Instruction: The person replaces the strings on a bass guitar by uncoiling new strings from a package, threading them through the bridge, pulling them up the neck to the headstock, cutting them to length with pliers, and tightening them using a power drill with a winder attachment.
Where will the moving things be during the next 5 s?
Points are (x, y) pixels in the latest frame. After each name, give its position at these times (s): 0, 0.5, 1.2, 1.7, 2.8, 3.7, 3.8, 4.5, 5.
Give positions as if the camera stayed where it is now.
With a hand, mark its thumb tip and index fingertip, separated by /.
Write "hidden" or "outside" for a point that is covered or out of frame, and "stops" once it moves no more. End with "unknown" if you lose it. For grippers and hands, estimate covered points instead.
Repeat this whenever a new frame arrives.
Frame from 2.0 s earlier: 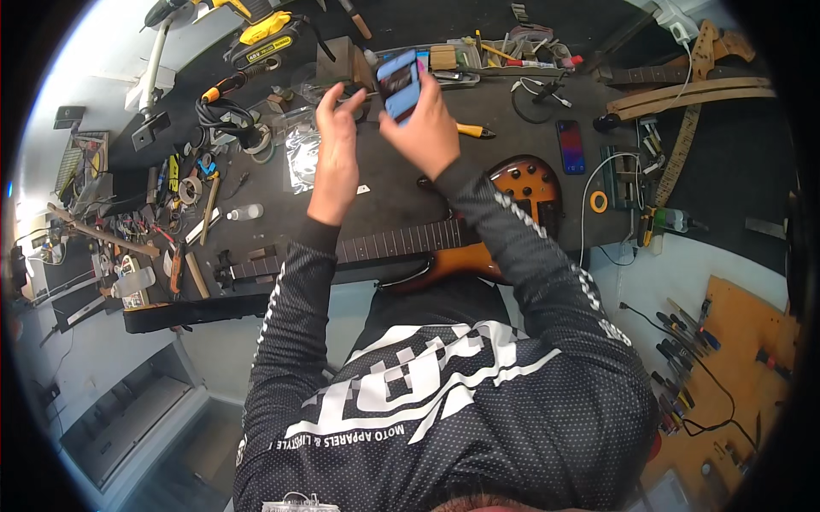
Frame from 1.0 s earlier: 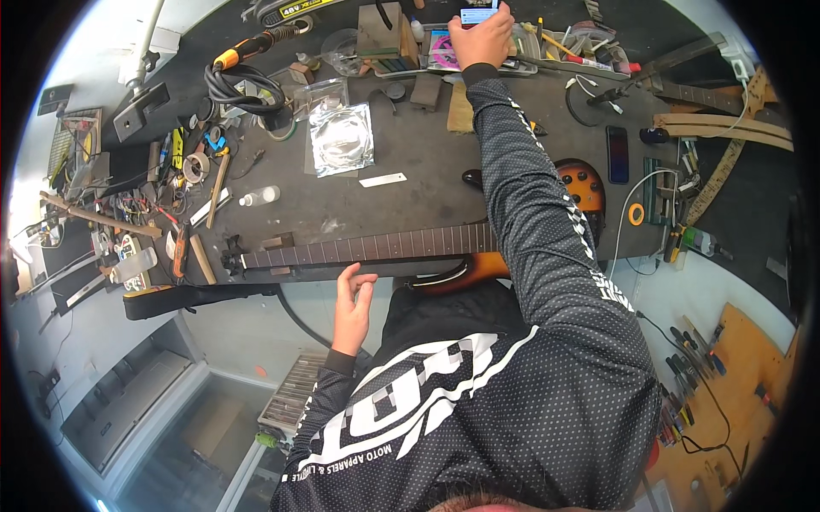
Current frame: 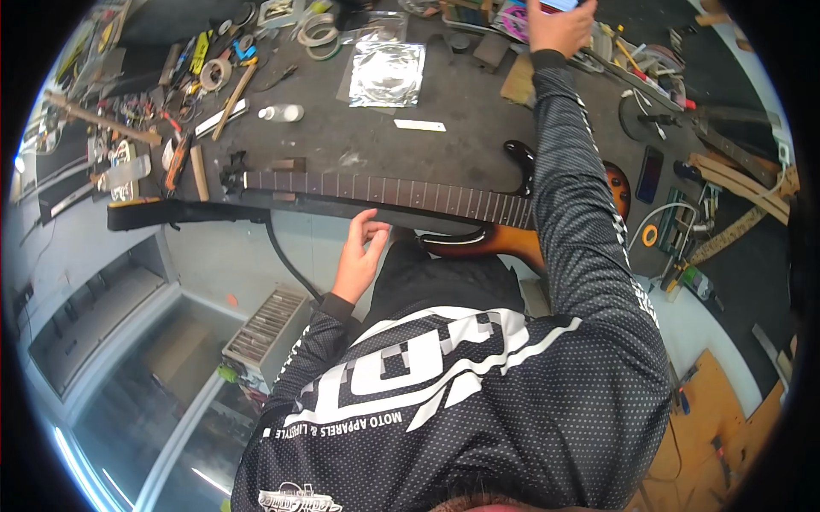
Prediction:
silver foil string package: (387, 74) (387, 74) (387, 77) (302, 174) (474, 363) (458, 330) (454, 320) (469, 280) (416, 160)
bundle of bass strings: (387, 74) (387, 74) (385, 72) hidden (470, 334) (458, 318) (456, 311) (498, 277) (627, 235)
left hand: (382, 233)/(374, 212) (359, 238)/(358, 232) (398, 264)/(397, 260) (353, 173)/(349, 151) (496, 270)/(493, 278) (437, 228)/(436, 242) (440, 232)/(438, 246) (424, 285)/(426, 259) (366, 177)/(364, 161)
right hand: outside/(598, 0) (573, 147)/(578, 137) (400, 93)/(414, 110) (376, 197)/(387, 192) (504, 286)/(512, 277) (514, 340)/(512, 326) (498, 308)/(495, 307) (522, 244)/(511, 252) (666, 236)/(646, 236)

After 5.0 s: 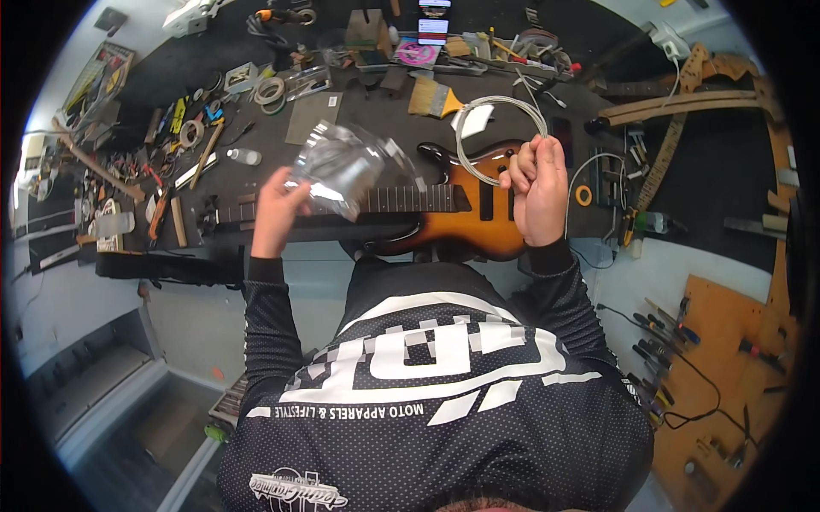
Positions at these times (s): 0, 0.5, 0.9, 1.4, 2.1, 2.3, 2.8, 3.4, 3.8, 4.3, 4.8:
silver foil string package: (346, 168) (321, 99) stops
bundle of bass strings: (501, 141) (469, 165) (439, 203) (441, 227) (429, 215) (426, 215) (416, 218) (371, 199) (374, 213) (350, 271) (295, 307)
white hexagonal paper card: (477, 120) (445, 96) stops
left hand: (308, 185)/(307, 176) (382, 167)/(387, 158) (395, 185)/(414, 195) (407, 207)/(421, 216) (383, 187)/(397, 194) (377, 186)/(392, 193) (375, 190)/(391, 198) (314, 191)/(329, 191) (308, 206)/(329, 205) (305, 248)/(321, 247) (260, 299)/(283, 308)
right hand: (550, 139)/(532, 146) (524, 160)/(505, 167) (489, 180)/(469, 178) (453, 212)/(456, 210) (490, 189)/(476, 171) (498, 193)/(483, 179) (447, 221)/(440, 213) (468, 199)/(465, 171) (509, 195)/(517, 173) (352, 237)/(328, 215) (290, 276)/(284, 279)

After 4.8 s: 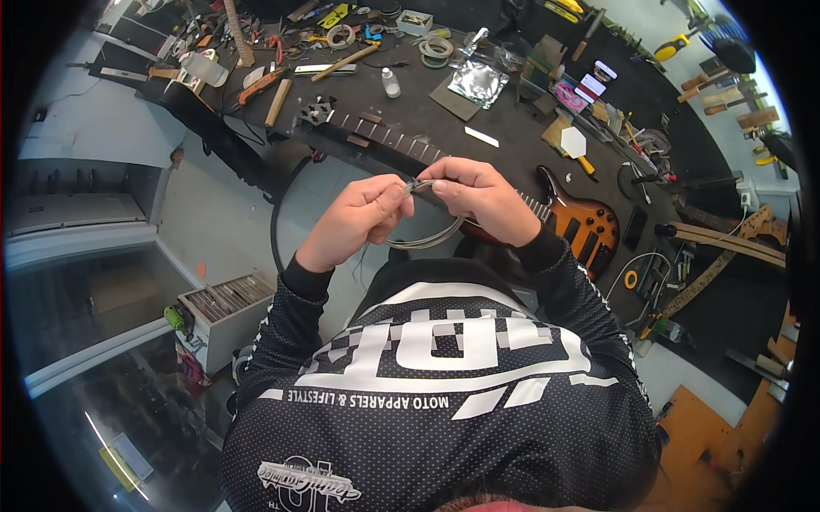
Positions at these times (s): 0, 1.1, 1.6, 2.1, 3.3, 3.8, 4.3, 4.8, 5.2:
bundle of bass strings: (420, 215) (285, 230) (269, 259) (291, 259) (283, 252) (189, 332) (240, 212) (286, 197) (314, 195)
left hand: (398, 186)/(407, 210) (269, 266)/(274, 279) (199, 301)/(220, 313) (220, 299)/(244, 314) (110, 386)/(130, 386) (60, 341)/(72, 355) (247, 212)/(258, 230) (280, 205)/(295, 201) (305, 202)/(313, 200)
right hand: (436, 186)/(420, 187) (304, 193)/(301, 201) (294, 225)/(292, 229) (312, 233)/(313, 242) (331, 229)/(328, 237) (347, 264)/(355, 271) (234, 201)/(239, 200) (287, 182)/(281, 179) (331, 182)/(319, 166)

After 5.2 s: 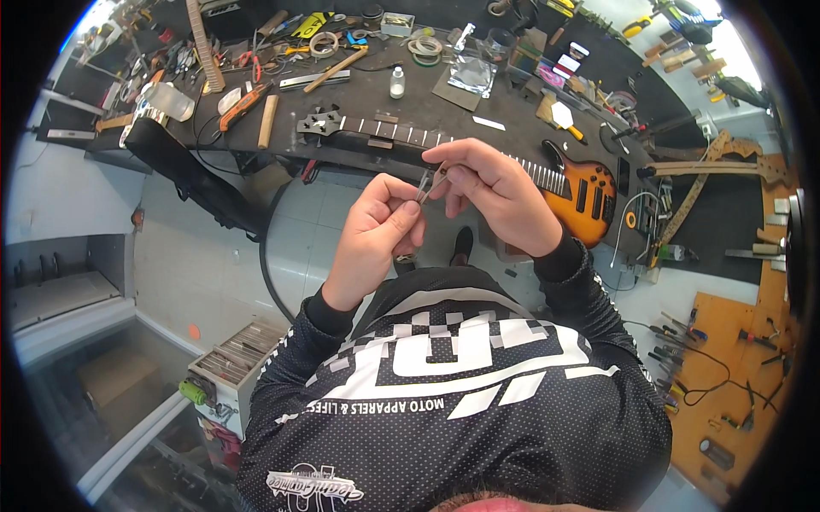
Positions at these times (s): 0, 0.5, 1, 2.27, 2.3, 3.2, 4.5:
bundle of bass strings: (427, 189) (448, 188) (444, 202) (411, 229) (406, 229) (398, 238) (584, 207)
left hand: (412, 200)/(418, 197) (438, 197)/(443, 196) (435, 200)/(439, 197) (261, 166)/(276, 164) (246, 173)/(260, 170) (330, 189)/(339, 206) (586, 203)/(585, 195)
right hand: (452, 171)/(430, 157) (470, 179)/(464, 165) (453, 188)/(454, 185) (521, 194)/(512, 186) (537, 189)/(527, 181) (417, 209)/(415, 199) (601, 221)/(598, 220)

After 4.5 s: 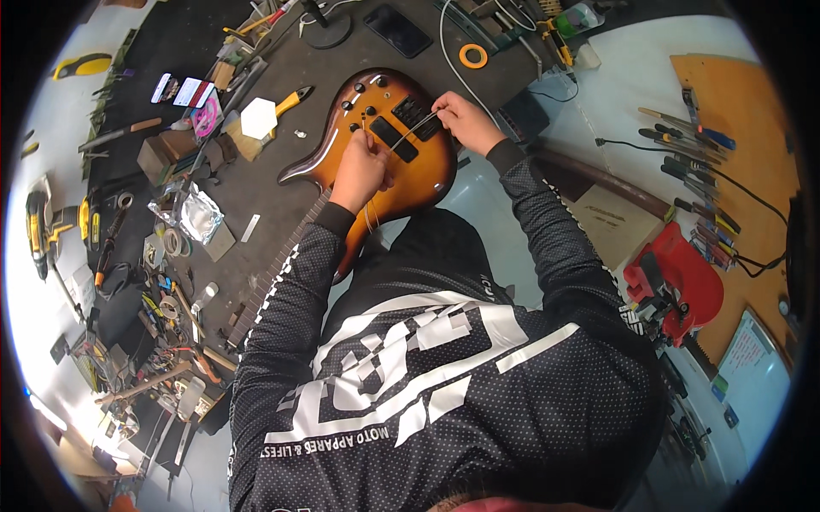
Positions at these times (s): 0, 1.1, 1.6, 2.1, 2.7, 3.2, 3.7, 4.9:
bundle of bass strings: (395, 146) (396, 157) (395, 159) (394, 162) (393, 164) (391, 166) (405, 188) (399, 183)
left hand: (386, 150)/(373, 147) (387, 164)/(371, 159) (382, 171)/(367, 166) (380, 173)/(364, 166) (379, 178)/(362, 172) (375, 181)/(362, 175) (371, 194)/(352, 191) (377, 172)/(380, 171)
right hand: (438, 112)/(436, 111) (435, 111)/(436, 109) (440, 129)/(438, 121) (438, 129)/(435, 121) (443, 116)/(441, 111) (445, 117)/(441, 112) (447, 115)/(440, 110) (395, 141)/(384, 143)

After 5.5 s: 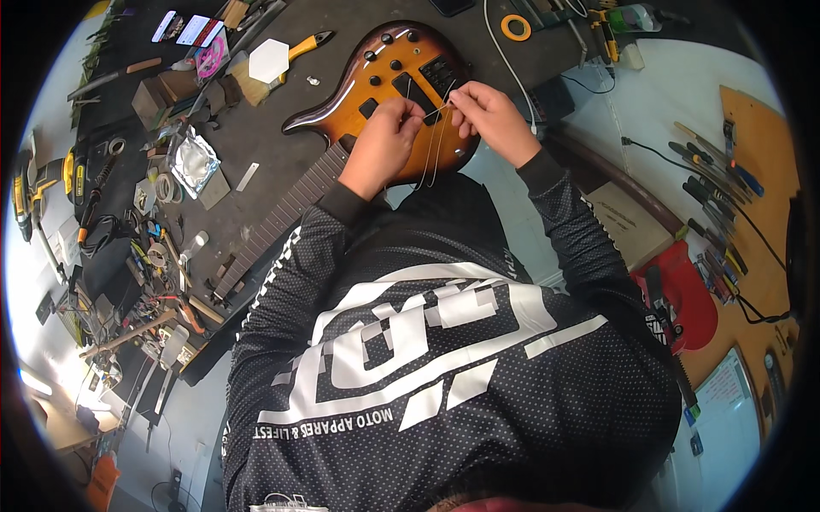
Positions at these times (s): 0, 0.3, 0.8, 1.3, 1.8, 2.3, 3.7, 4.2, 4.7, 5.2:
bundle of bass strings: (429, 138) (432, 130) (432, 131) (433, 134) (430, 135) (429, 140) (431, 140) (429, 142) (405, 153) (359, 211)
left hand: (419, 117)/(415, 115) (427, 94)/(421, 90) (415, 92)/(414, 89) (415, 91)/(414, 88) (383, 124)/(382, 121) (354, 120)/(350, 121) (367, 117)/(371, 116) (364, 144)/(366, 148) (358, 180)/(363, 181) (340, 245)/(345, 246)
right hand: (452, 96)/(450, 106) (458, 73)/(455, 75) (454, 66)/(457, 64) (465, 75)/(456, 65) (455, 74)/(449, 66) (458, 69)/(454, 59) (448, 59)/(449, 57) (470, 97)/(469, 93) (401, 152)/(385, 159) (354, 207)/(345, 214)

